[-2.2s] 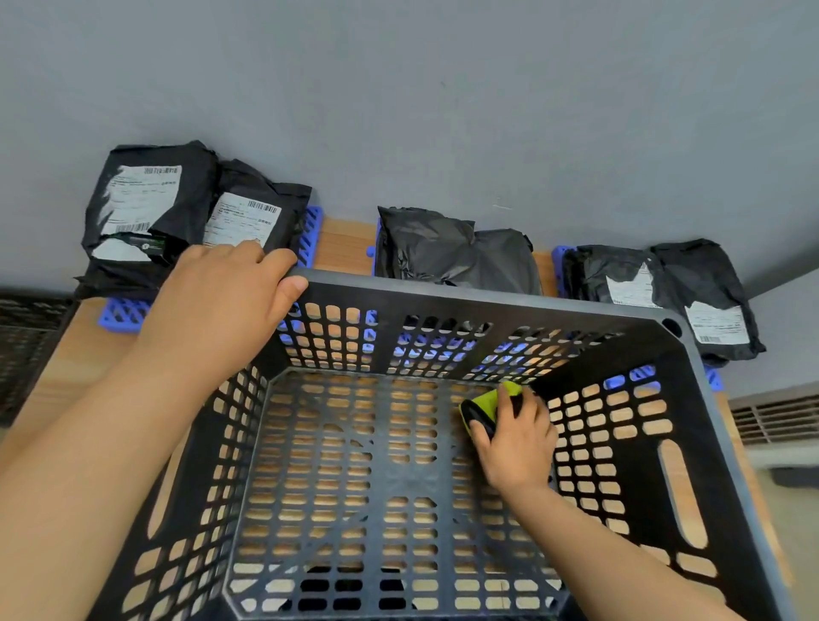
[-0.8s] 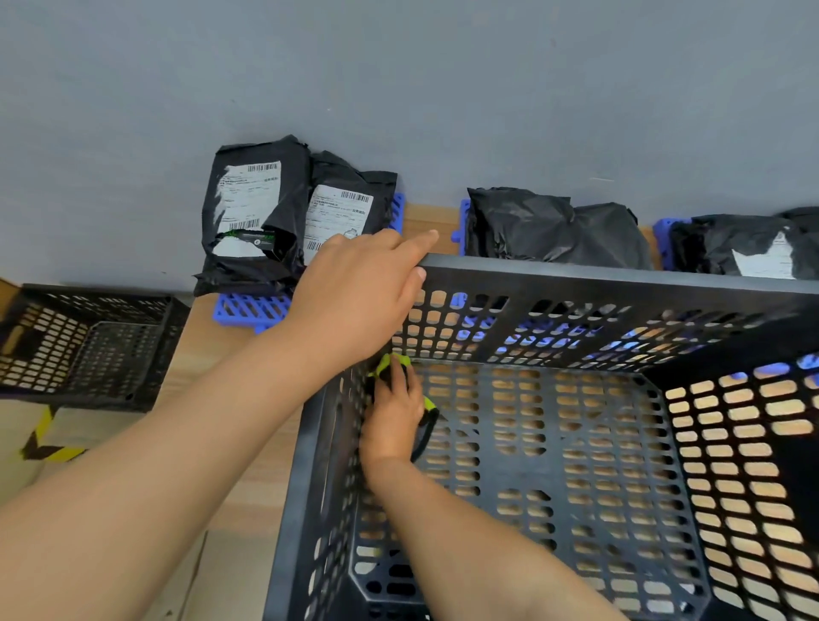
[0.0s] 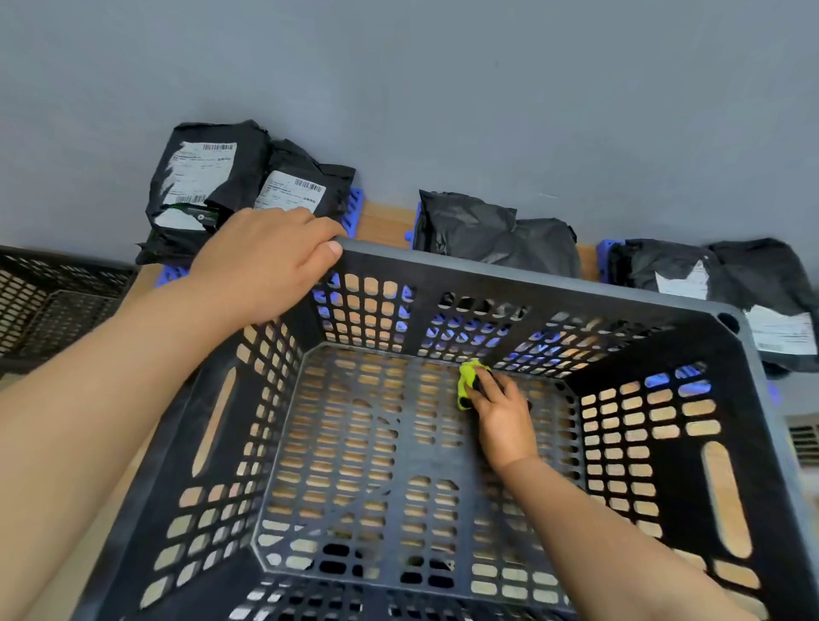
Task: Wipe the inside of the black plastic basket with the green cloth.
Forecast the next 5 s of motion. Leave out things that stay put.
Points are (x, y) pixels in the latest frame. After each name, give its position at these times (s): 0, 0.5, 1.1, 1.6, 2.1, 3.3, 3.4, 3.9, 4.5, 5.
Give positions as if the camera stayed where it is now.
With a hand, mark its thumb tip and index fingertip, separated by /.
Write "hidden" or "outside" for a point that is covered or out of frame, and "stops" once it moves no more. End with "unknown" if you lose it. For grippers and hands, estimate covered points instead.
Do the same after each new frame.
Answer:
green and grey cloth: (475, 385) (540, 394) (342, 400) (381, 413) (545, 444) (343, 448) (375, 451) (516, 474) (430, 477) (293, 479)
left hand: (337, 233)/(343, 230) (331, 236)/(336, 231) (330, 236)/(328, 230) (333, 236)/(331, 228) (331, 235)/(330, 227) stops
right hand: (475, 403)/(468, 393) (531, 424)/(533, 402) (328, 430)/(323, 418) (390, 455)/(378, 440) (551, 460)/(548, 431) (349, 476)/(323, 454) (379, 489)/(357, 466) (558, 559)/(509, 482) (451, 517)/(408, 461) (304, 488)/(268, 449)

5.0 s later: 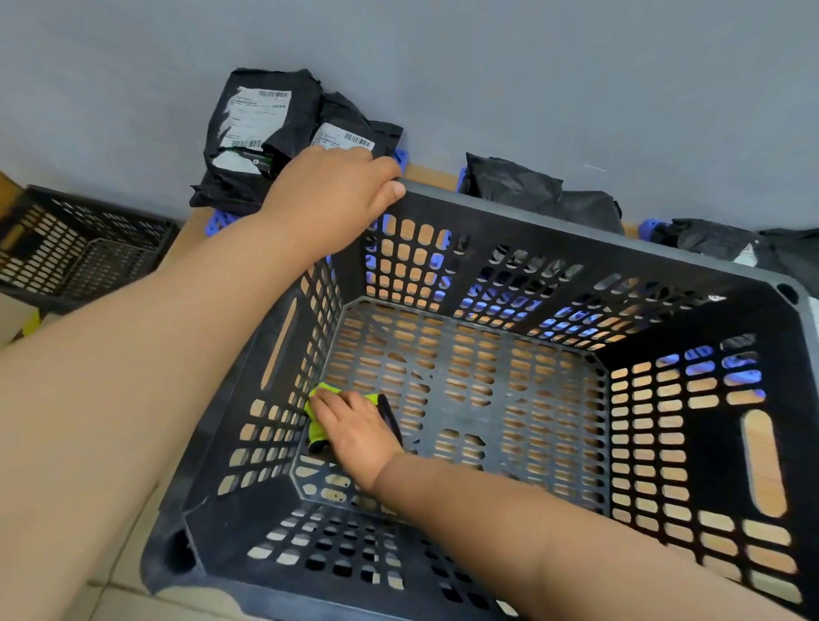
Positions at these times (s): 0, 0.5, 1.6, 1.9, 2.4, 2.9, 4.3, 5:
green and grey cloth: (335, 417) (439, 445) (428, 459) (330, 445) (410, 468) (474, 490) (372, 493) (521, 520)
right hand: (344, 427)/(314, 388) (453, 458)/(436, 437) (442, 467)/(435, 455) (354, 455)/(335, 429) (438, 481)/(409, 455) (512, 515)/(474, 482) (399, 481)/(354, 481) (532, 520)/(502, 500)

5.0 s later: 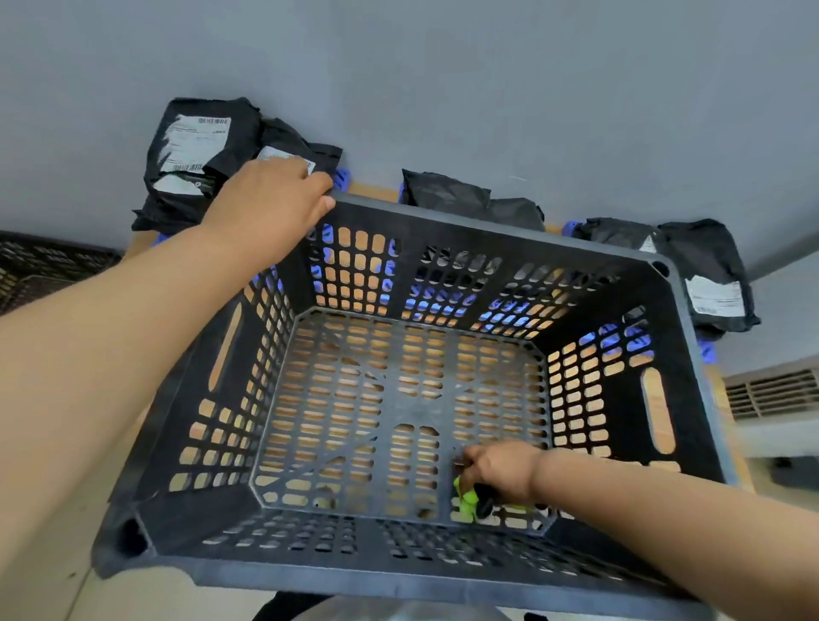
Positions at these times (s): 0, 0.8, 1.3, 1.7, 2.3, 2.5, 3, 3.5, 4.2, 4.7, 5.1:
green and grey cloth: (472, 497) (468, 349) (488, 404) (484, 417) (523, 369) (521, 389) (531, 499) (512, 393) (493, 445) (481, 470) (462, 360)
left hand: (327, 192)/(313, 175) (450, 341)/(445, 325) (452, 407)/(488, 388) (448, 426)/(478, 422) (528, 388)/(548, 362) (513, 422)/(541, 403) (522, 533)/(553, 538) (478, 416)/(522, 407) (462, 482)/(508, 471) (441, 497)/(489, 498) (422, 377)/(474, 363)
right hand: (481, 495)/(455, 481) (512, 323)/(505, 293) (598, 250)/(579, 241) (597, 248)/(573, 234) stops

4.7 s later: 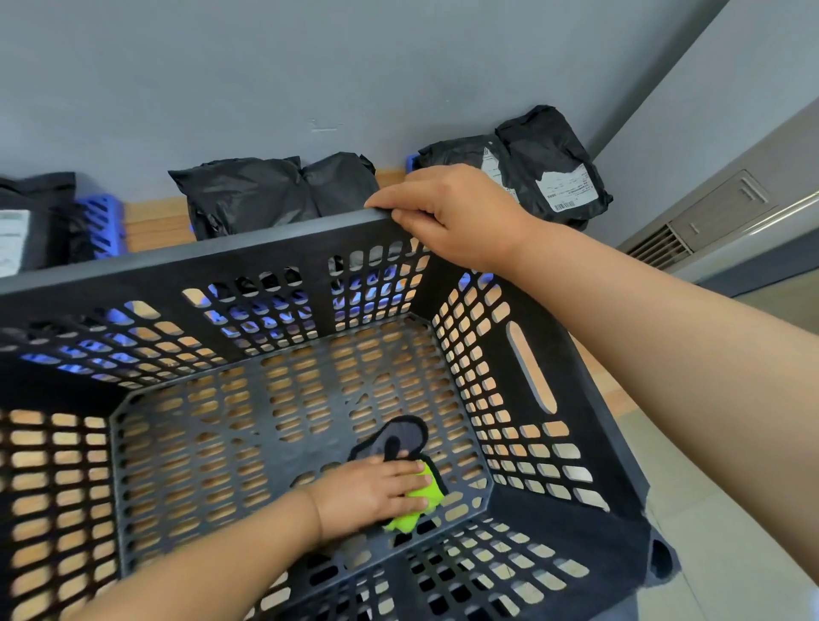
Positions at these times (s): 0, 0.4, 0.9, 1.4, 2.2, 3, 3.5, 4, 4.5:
green and grey cloth: (404, 476) (342, 367) (366, 454) (366, 500) (307, 414) (271, 398) (268, 421) (253, 459) (220, 469)
left hand: (373, 526)/(419, 505) (306, 406)/(354, 367) (348, 492)/(398, 458) (334, 536)/(378, 518) (284, 481)/(337, 430) (234, 435)/(285, 395) (246, 450)/(286, 403) (234, 498)/(272, 420) (71, 362)/(98, 312)
right hand: (397, 206)/(368, 196) (399, 207)/(370, 196) (400, 207)/(371, 198) (399, 207)/(372, 197) (399, 207)/(370, 196) (397, 208)/(369, 196) (393, 209)/(370, 197) (344, 258)/(313, 228) (234, 465)/(219, 434)

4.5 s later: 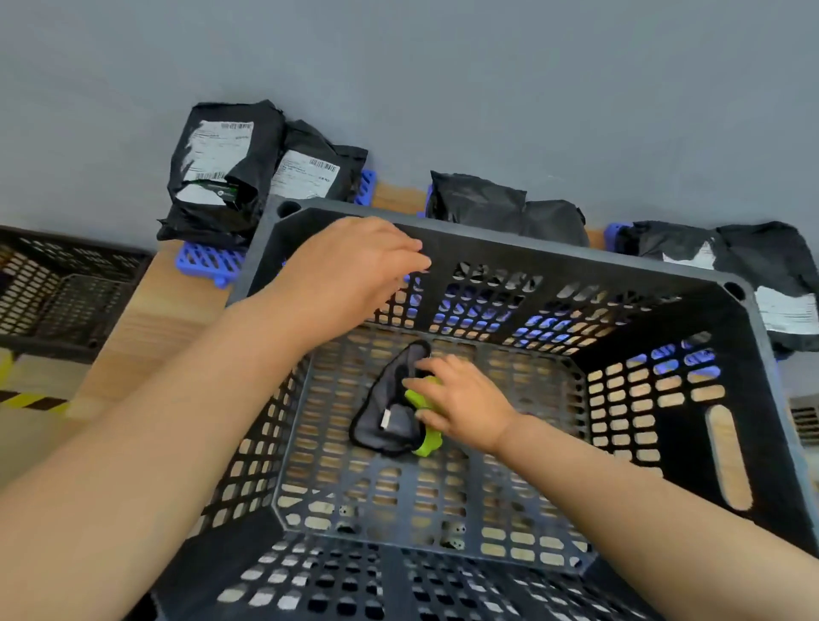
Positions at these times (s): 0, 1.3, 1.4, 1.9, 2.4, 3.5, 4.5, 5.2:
green and grey cloth: (401, 406) (383, 385) (384, 372) (364, 410) (357, 425) (349, 338) (349, 493) (504, 400)
left hand: (394, 281)/(424, 256) (363, 251)/(405, 191) (362, 249)/(404, 190) (364, 249)/(405, 190) (362, 247)/(404, 189) (363, 243)/(404, 186) (370, 244)/(407, 189) (433, 298)/(450, 218)
right hand: (415, 408)/(406, 380) (395, 396)/(375, 385) (391, 382)/(378, 365) (365, 451)/(344, 435) (356, 483)/(331, 449) (361, 339)/(346, 328) (374, 520)/(356, 516) (520, 424)/(497, 410)

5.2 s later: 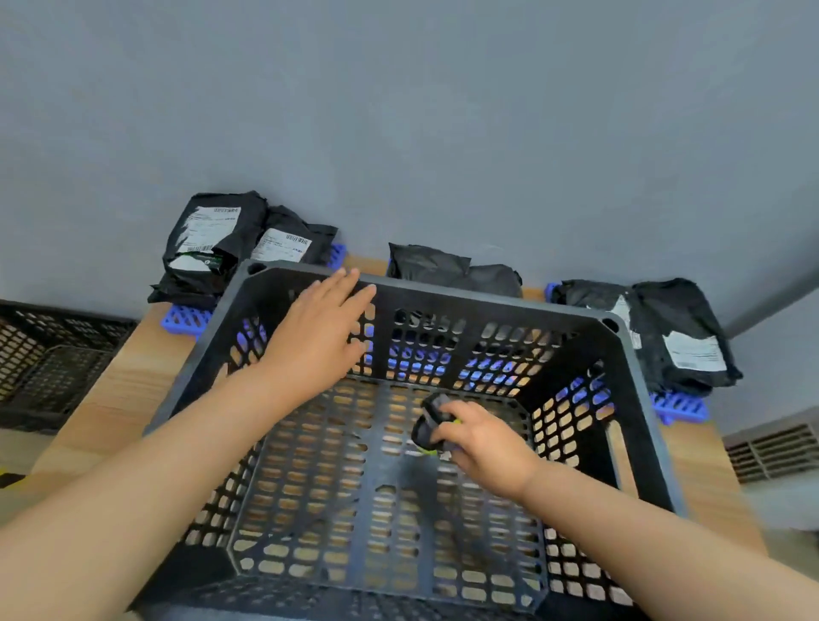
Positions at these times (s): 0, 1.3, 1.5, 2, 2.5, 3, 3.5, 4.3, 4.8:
green and grey cloth: (435, 425) (430, 416) (425, 401) (451, 443) (546, 453) (730, 411) (763, 423) (654, 514) (652, 516)
left hand: (364, 334)/(375, 273) (389, 339)/(380, 351) (416, 358)/(423, 338) (473, 424)/(465, 342) (534, 365)/(571, 295) (695, 391)/(623, 337) (729, 415)/(740, 354) (626, 491)/(600, 457) (682, 473)/(669, 432)
right hand: (449, 446)/(430, 435) (466, 336)/(512, 365) (436, 340)/(459, 378) (476, 403)/(447, 389) (565, 414)/(585, 356) (754, 367)/(760, 344) (763, 412)/(771, 380) (672, 506)/(669, 490) (684, 477)/(666, 457)

